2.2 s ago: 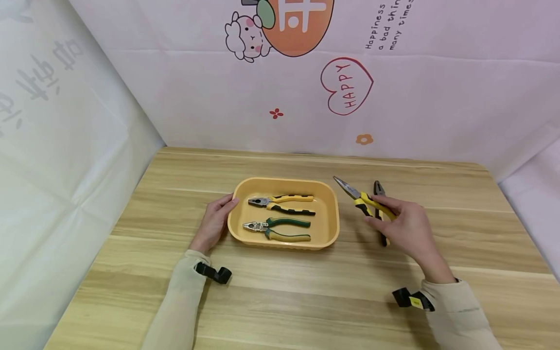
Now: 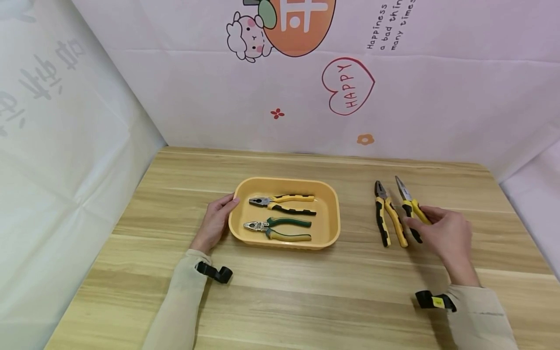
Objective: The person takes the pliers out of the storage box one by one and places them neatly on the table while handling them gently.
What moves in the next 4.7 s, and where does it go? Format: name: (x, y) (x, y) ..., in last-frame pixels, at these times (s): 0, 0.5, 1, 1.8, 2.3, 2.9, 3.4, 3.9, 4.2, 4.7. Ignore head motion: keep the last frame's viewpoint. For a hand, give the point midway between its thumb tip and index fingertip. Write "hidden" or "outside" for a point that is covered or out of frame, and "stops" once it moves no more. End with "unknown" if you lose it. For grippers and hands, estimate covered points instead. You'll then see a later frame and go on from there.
yellow and black needle-nose pliers: (410, 205) (416, 208) (418, 212) stops
right hand: (417, 213) (422, 215) (422, 220) stops

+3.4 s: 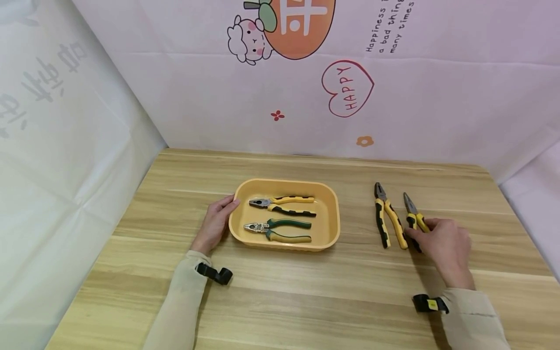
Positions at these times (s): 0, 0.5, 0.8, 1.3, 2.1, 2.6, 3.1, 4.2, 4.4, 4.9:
right hand: (421, 226) (420, 225) (421, 226) (421, 225) (417, 217) (405, 211) (389, 206) (366, 202) (363, 201) (355, 201)

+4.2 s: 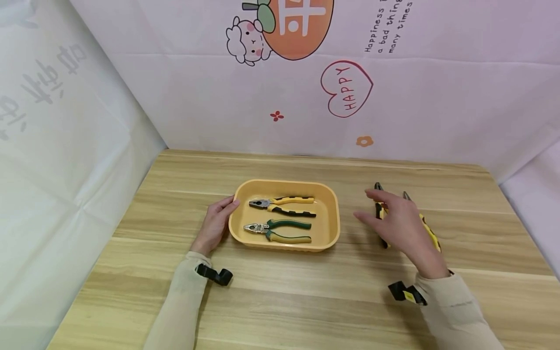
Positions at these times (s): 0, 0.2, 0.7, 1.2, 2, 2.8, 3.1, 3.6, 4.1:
right hand: (366, 202) (363, 201) (355, 201) (350, 201) (343, 199) (332, 198) (328, 198) (321, 200) (316, 199)

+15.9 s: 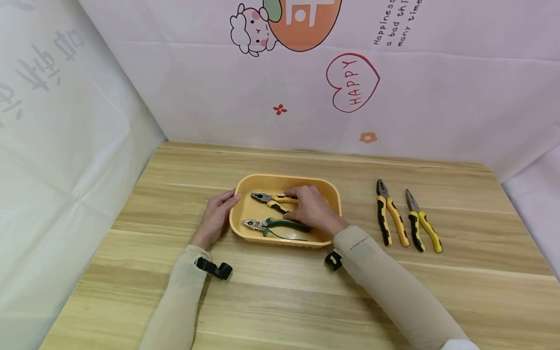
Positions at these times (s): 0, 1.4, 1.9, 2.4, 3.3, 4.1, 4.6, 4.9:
yellow and black combination pliers: (280, 201) (280, 194) (284, 191) (292, 188) (314, 186) (336, 190) (350, 191) (359, 191)
right hand: (288, 204) (289, 198) (294, 196) (303, 194) (326, 192) (349, 196) (363, 200) (372, 199)

